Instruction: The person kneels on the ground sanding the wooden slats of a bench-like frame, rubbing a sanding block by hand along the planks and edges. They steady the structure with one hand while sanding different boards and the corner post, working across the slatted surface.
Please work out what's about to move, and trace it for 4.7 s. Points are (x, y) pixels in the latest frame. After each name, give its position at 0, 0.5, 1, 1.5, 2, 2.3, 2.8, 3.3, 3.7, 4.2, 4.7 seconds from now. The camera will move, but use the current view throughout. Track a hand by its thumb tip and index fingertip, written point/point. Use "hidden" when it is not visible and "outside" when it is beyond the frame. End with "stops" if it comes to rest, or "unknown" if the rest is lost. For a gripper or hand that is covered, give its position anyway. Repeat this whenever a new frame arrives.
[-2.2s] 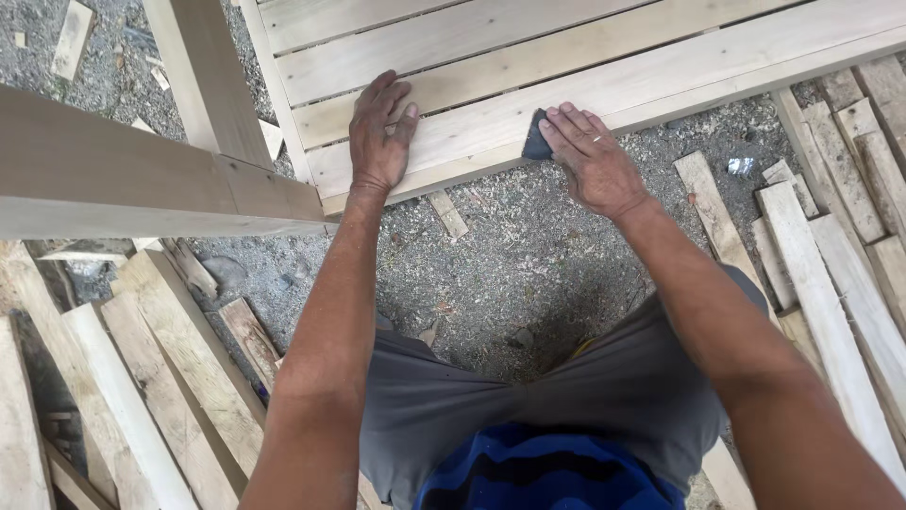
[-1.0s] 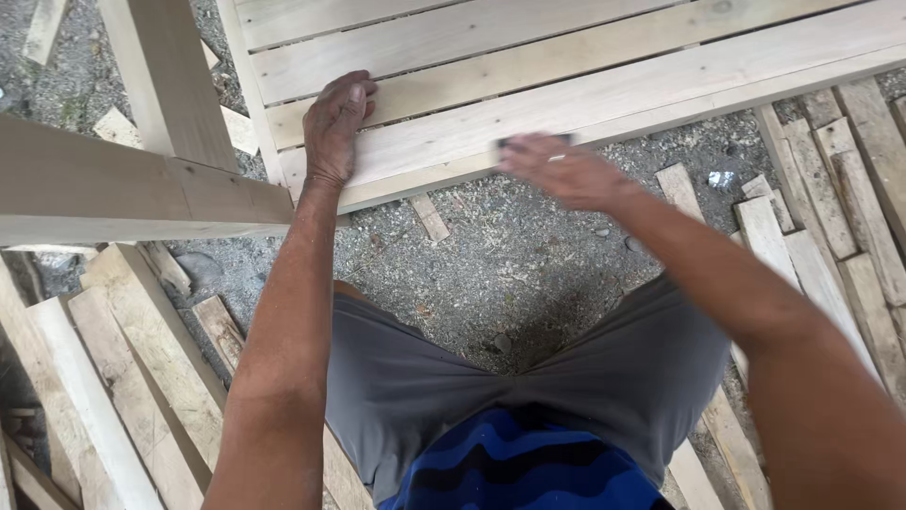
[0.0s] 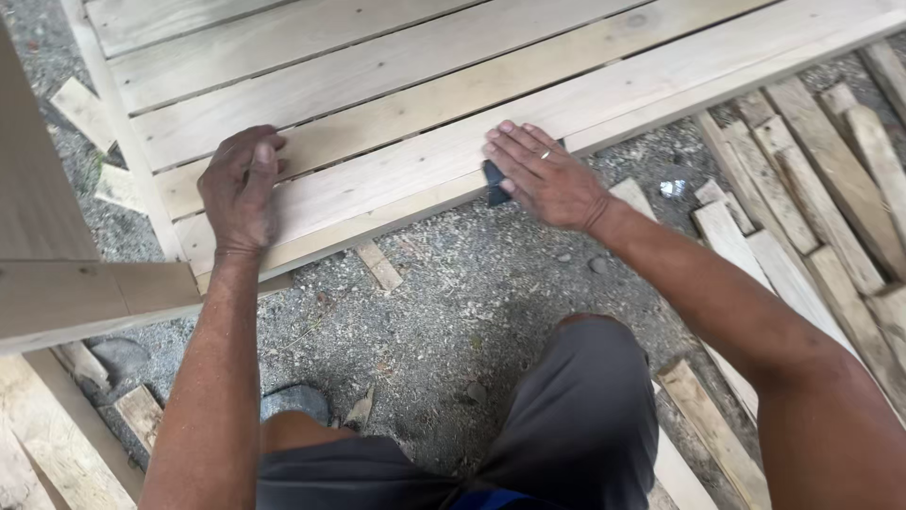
dark sanding block: (500, 180) (269, 244) (525, 167) (542, 143) (622, 116) (616, 117) (648, 107) (587, 137) (521, 174) (482, 179) (228, 284)
left hand: (262, 142)/(277, 142) (259, 126)/(270, 124) (321, 168)/(278, 132) (311, 177)/(272, 142) (447, 144)/(401, 100) (450, 149)/(402, 104) (446, 152)/(396, 108) (448, 153)/(396, 108) (444, 149)/(394, 106) (427, 128)/(381, 99) (231, 185)/(241, 229)
right hand: (495, 182)/(477, 145) (313, 237)/(258, 217) (527, 165)/(517, 124) (552, 145)/(555, 91) (594, 120)/(629, 73) (603, 121)/(631, 83) (623, 113)/(664, 68) (581, 140)/(618, 85) (512, 196)/(537, 128) (470, 197)/(484, 129) (225, 315)/(196, 263)

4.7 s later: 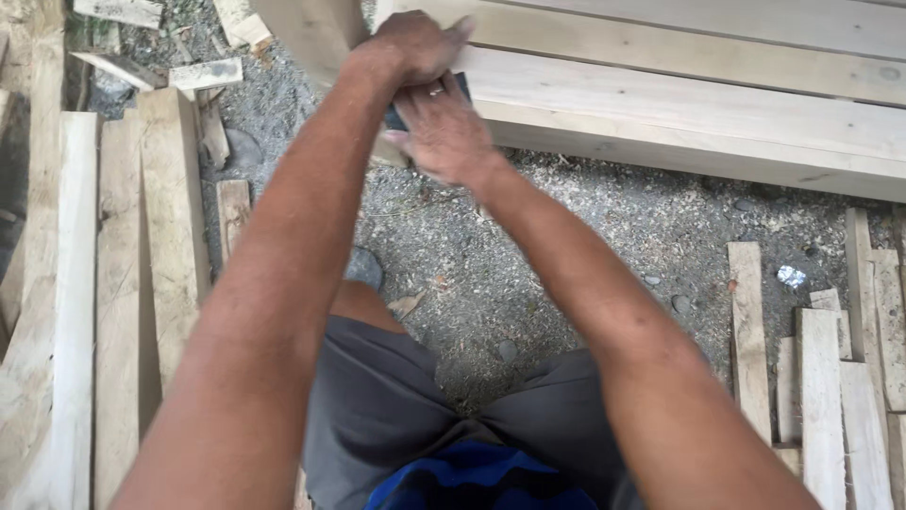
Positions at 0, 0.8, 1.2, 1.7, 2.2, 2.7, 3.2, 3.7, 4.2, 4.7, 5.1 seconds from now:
dark sanding block: (402, 113) (468, 107) (432, 107) (433, 109) (451, 97) (455, 95) (460, 93) (526, 109) (589, 123) (458, 111) (468, 111)
left hand: (472, 18)/(441, 72) (480, 15)/(472, 81) (477, 7)/(475, 51) (471, 3)/(427, 2) (469, 9)/outside outside/(464, 5) (467, 2)/(451, 2) (463, 5)/(443, 6) (470, 8)/(450, 4) (470, 5)/(448, 6) (474, 17)/(467, 36)
right hand: (386, 137)/(389, 80) (452, 118)/(464, 77) (409, 104)/(434, 69) (412, 99)/(439, 75) (429, 101)/(470, 47) (440, 100)/(469, 41) (455, 88)/(487, 19) (392, 99)/(411, 61) (567, 135)/(603, 74) (438, 129)/(465, 55) (448, 132)/(479, 65)

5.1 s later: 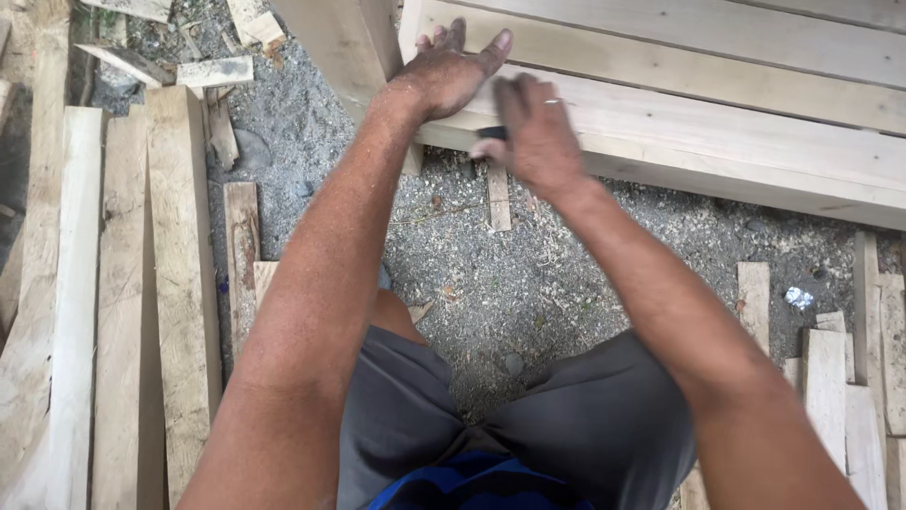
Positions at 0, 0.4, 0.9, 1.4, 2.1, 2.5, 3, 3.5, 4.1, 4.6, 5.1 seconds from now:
dark sanding block: (493, 133) (461, 128) (466, 128) (444, 125) (619, 162) (612, 159) (605, 159) (621, 161) (620, 159) (609, 159) (633, 163)
left hand: (506, 44)/(494, 57) (506, 47)/(489, 50) (514, 54)/(498, 63) (511, 48)/(494, 68) (520, 88)/(475, 35) (516, 86)/(477, 42) (508, 107)/(469, 43) (507, 103)/(473, 49) (509, 111)/(473, 48) stops
right hand: (472, 154)/(506, 87) (440, 150)/(468, 96) (449, 150)/(478, 110) (423, 148)/(450, 107) (598, 182)/(635, 142) (594, 176)/(623, 138) (601, 172)/(617, 140) (608, 176)/(626, 153) (610, 174)/(636, 142) (609, 174)/(633, 140) (617, 176)/(642, 147)

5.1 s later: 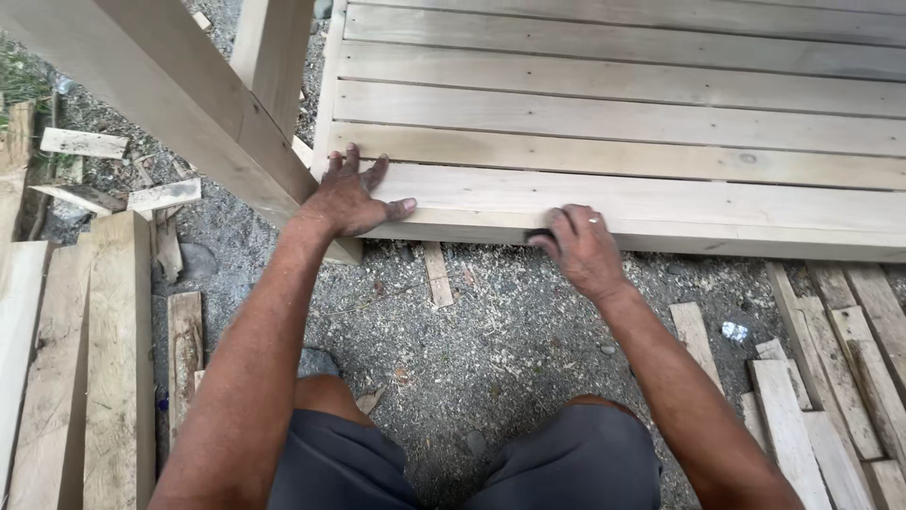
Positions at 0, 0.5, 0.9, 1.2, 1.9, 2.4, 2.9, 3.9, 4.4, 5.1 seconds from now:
dark sanding block: (539, 234) (555, 234) (557, 236) (549, 235) (533, 235) (558, 236) (520, 235) stops
left hand: (416, 206)/(384, 158) (418, 207)/(385, 158) (420, 207)/(385, 158) (419, 212)/(386, 158) (419, 218)/(385, 160) (426, 216)/(395, 157) (459, 209)/(421, 154) (471, 205)/(431, 157) stops
right hand: (528, 247)/(544, 220) (534, 242)/(553, 214) (533, 246)/(557, 213) (522, 241)/(546, 217) (527, 246)/(547, 222) (531, 243)/(557, 217) (518, 244)/(536, 226) (512, 244)/(527, 206) stops

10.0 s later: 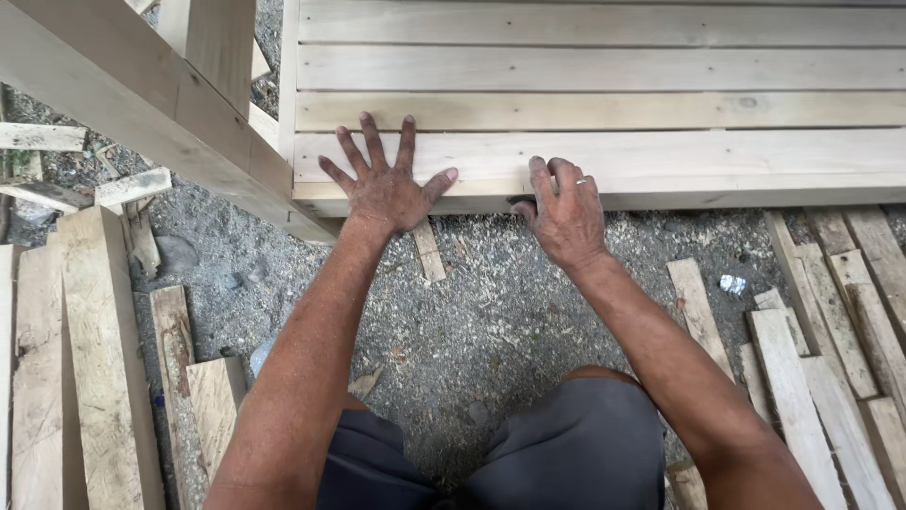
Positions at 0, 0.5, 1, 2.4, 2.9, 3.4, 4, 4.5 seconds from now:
dark sanding block: (522, 201) (525, 198) (642, 202) (629, 246) (636, 239) (624, 243) stops
left hand: (454, 174)/(407, 123) (451, 175)/(406, 122) (579, 227)/(572, 153) (692, 197)/(678, 140) (694, 196)/(678, 141) (690, 195)/(679, 143) (677, 189)/(678, 143) (676, 187)/(676, 144)
right hand: (510, 209)/(532, 161) (514, 207)/(536, 159) (619, 203)/(677, 166) (674, 226)/(643, 218) (695, 223)/(653, 205) (692, 217)/(641, 207) (701, 209)/(656, 196) (706, 212)/(674, 190)

